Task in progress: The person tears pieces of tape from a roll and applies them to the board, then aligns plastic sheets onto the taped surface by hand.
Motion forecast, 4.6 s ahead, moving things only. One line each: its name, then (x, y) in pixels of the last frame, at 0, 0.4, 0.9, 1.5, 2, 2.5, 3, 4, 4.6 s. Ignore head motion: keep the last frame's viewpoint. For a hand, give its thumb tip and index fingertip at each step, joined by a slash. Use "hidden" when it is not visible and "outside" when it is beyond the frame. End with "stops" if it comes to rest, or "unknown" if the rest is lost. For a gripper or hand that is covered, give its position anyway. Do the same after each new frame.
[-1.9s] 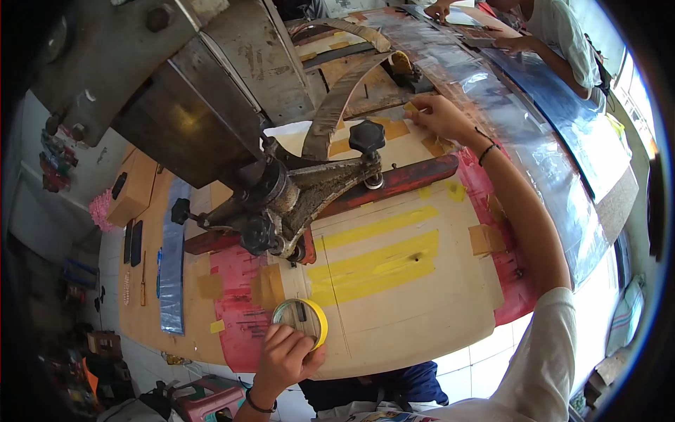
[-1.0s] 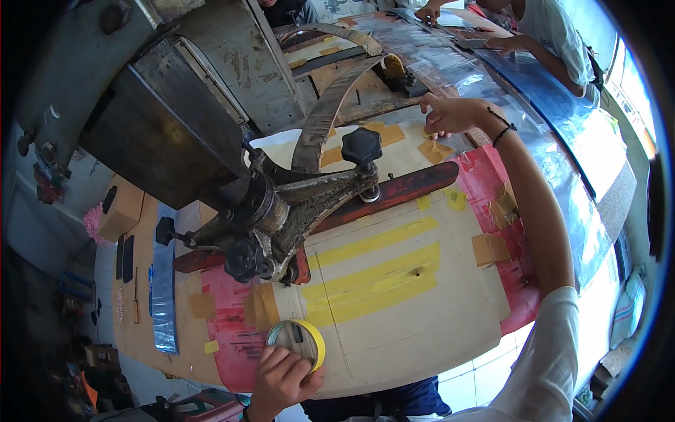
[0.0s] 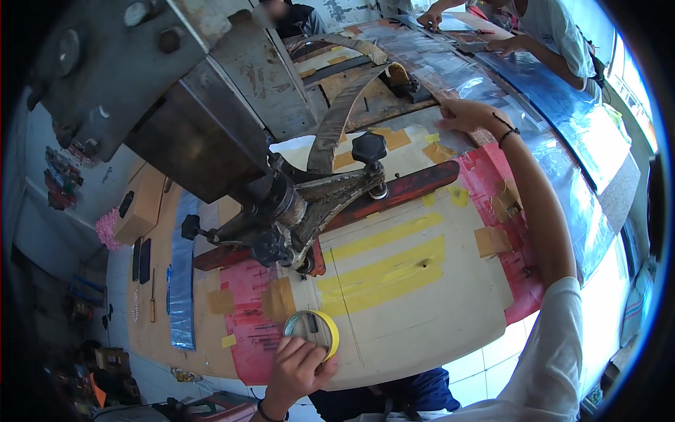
yellow tape roll: (311, 335) (311, 333) (260, 353) (246, 404) (236, 392) (269, 399) (291, 394) (279, 388) (276, 366)
piece of yellow tape: hidden hidden hidden hidden hidden hidden (322, 404) outside (558, 256)
left hand: (333, 356)/(321, 359) (335, 355)/(324, 356) (279, 382)/(286, 361) outside/(267, 414) (258, 397)/(254, 390) (301, 413)/(289, 396) (318, 408)/(309, 399) (301, 386)/(286, 390) (287, 361)/(274, 373)
right hand: (431, 130)/(447, 117) (434, 133)/(452, 122) (309, 376)/(290, 362) outside outside (301, 411)/(296, 399) (337, 409)/(337, 400) outside (557, 255)/(548, 227)

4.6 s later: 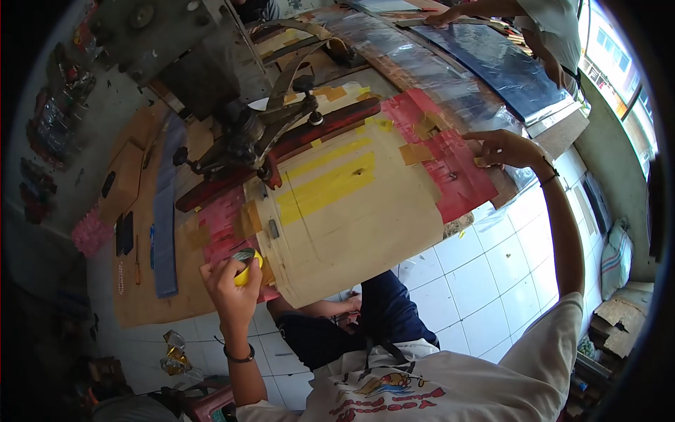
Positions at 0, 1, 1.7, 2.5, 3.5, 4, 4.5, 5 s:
yellow tape roll: (246, 267) (235, 263) (270, 276) (245, 295) (263, 297) (266, 287) (229, 258) (228, 260)
piece of yellow tape: hidden hidden hidden hidden hidden (280, 276) (235, 262) (241, 237)
left hand: (255, 262)/(245, 274) (242, 253)/(238, 268) (274, 305)/(272, 285) (247, 309)/(247, 301) (281, 306)/(273, 308) (273, 285)/(272, 284) (243, 267)/(234, 270) (240, 247)/(243, 239)
right hand: (479, 161)/(468, 142) (472, 165)/(483, 143) (336, 257)/(331, 236) (247, 314)/(240, 300) (287, 307)/(296, 297) (280, 288)/(285, 282) (236, 274)/(223, 266) (241, 246)/(202, 189)

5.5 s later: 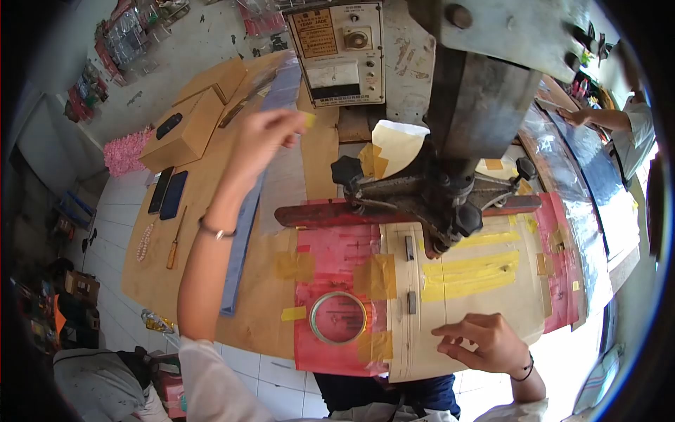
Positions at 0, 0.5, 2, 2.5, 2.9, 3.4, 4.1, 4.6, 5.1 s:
yellow tape roll: (337, 318) (337, 318) (337, 318) (337, 318) (337, 318) (337, 318) (338, 318) (401, 374) (385, 374)
piece of yellow tape: (307, 120) (374, 142) (376, 149) (377, 149) (373, 149) (373, 149) hidden hidden hidden
left hand: (298, 117)/(304, 124) (373, 144)/(376, 148) (371, 147)/(367, 143) (368, 147)/(372, 146) (354, 151)/(365, 145) (343, 159)/(369, 163) (349, 352)/(345, 340) (403, 416)/(399, 408) (395, 410)/(393, 397)
right hand: (443, 352)/(440, 336) (452, 331)/(461, 320) (443, 345)/(454, 323) (438, 345)/(449, 322) (427, 350)/(441, 328) (430, 349)/(440, 333) (432, 359)/(433, 353) (422, 415)/(444, 405) (426, 409)/(437, 414)

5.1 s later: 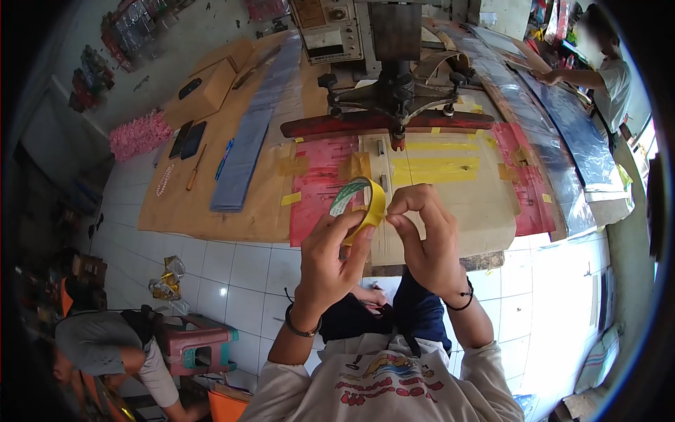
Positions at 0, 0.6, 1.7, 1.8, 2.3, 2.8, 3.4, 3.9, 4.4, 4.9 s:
yellow tape roll: (358, 210) (362, 210) (427, 204) (427, 203) (437, 178) (496, 93) (494, 88) (455, 100) stops
piece of yellow tape: hidden hidden hidden hidden (520, 278) (549, 185) (549, 182) (551, 178) (506, 145) (485, 157)
left hand: (366, 229)/(363, 216) (391, 223)/(384, 219) (449, 230)/(442, 228) (453, 227)/(445, 227) (458, 171)/(451, 186) (516, 109)/(510, 107) (515, 101)/(513, 101) (500, 141)/(496, 122) (493, 158)/(492, 158) (483, 151)/(482, 160)
right hand: (390, 218)/(396, 209) (401, 222)/(406, 179) (456, 230)/(454, 227) (459, 230)/(455, 227) (520, 277)/(524, 271) (549, 184)/(547, 187) (545, 184)/(545, 180) (547, 183)/(545, 179) (504, 155)/(507, 141) (485, 165)/(493, 147)

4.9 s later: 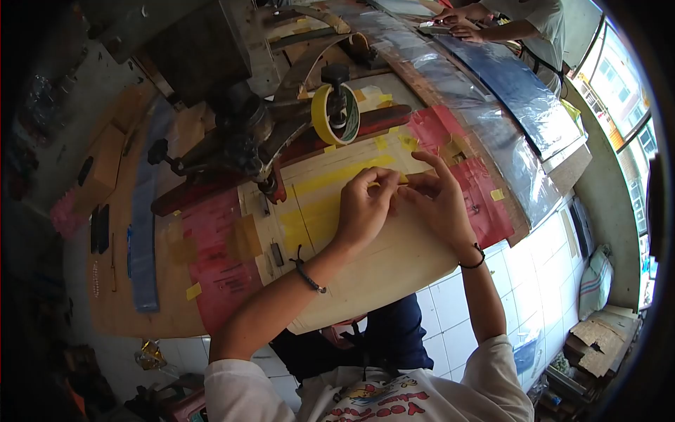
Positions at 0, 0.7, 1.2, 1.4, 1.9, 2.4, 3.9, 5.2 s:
piece of yellow tape: (402, 178) (410, 168) (383, 138) (383, 136) (386, 137) hidden (389, 140) (384, 147)
left hand: (397, 172)/(399, 183) (387, 172)/(390, 168) (379, 198)/(375, 180) (381, 201)/(378, 180) (379, 201)/(376, 177) (378, 202)/(374, 178) (377, 202)/(375, 180) (380, 204)/(376, 194)
right hand: (404, 190)/(411, 158) (416, 171)/(414, 170) (385, 143)/(390, 144) (386, 138)/(393, 138) (382, 138)/(397, 142) (379, 138)/(399, 136) (386, 173)/(379, 141) (398, 179)/(381, 150)

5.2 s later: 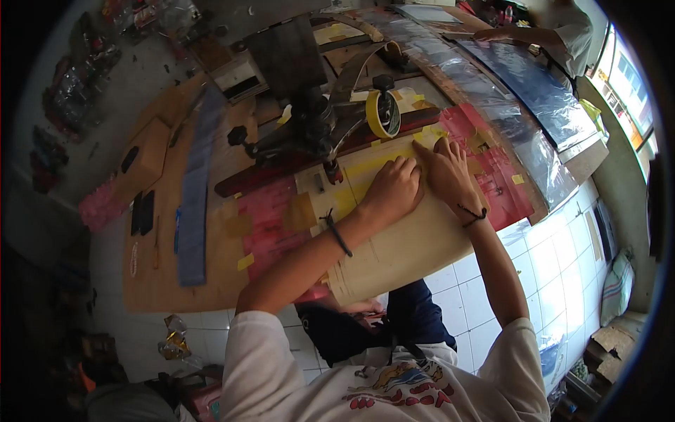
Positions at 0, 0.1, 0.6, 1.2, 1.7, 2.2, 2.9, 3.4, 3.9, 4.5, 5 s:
left hand: (419, 184)/(415, 175) (419, 183)/(416, 173) (381, 285)/(380, 256) (202, 258)/(194, 254) (185, 250)/(186, 253) (188, 254)/(189, 247) (184, 258)/(190, 248) (188, 263)/(187, 251) (189, 263)/(184, 251) (178, 259)/(187, 264) (179, 255)/(184, 254)
right hand: (432, 165)/(418, 140) (433, 161)/(419, 137) (437, 162)/(422, 142) (419, 230)/(414, 225) (417, 230)/(412, 224) (419, 230)/(413, 225) (195, 263)/(185, 258) (198, 266)/(198, 262) (197, 260)/(189, 251) (197, 258)/(192, 253) (198, 259)/(188, 244)

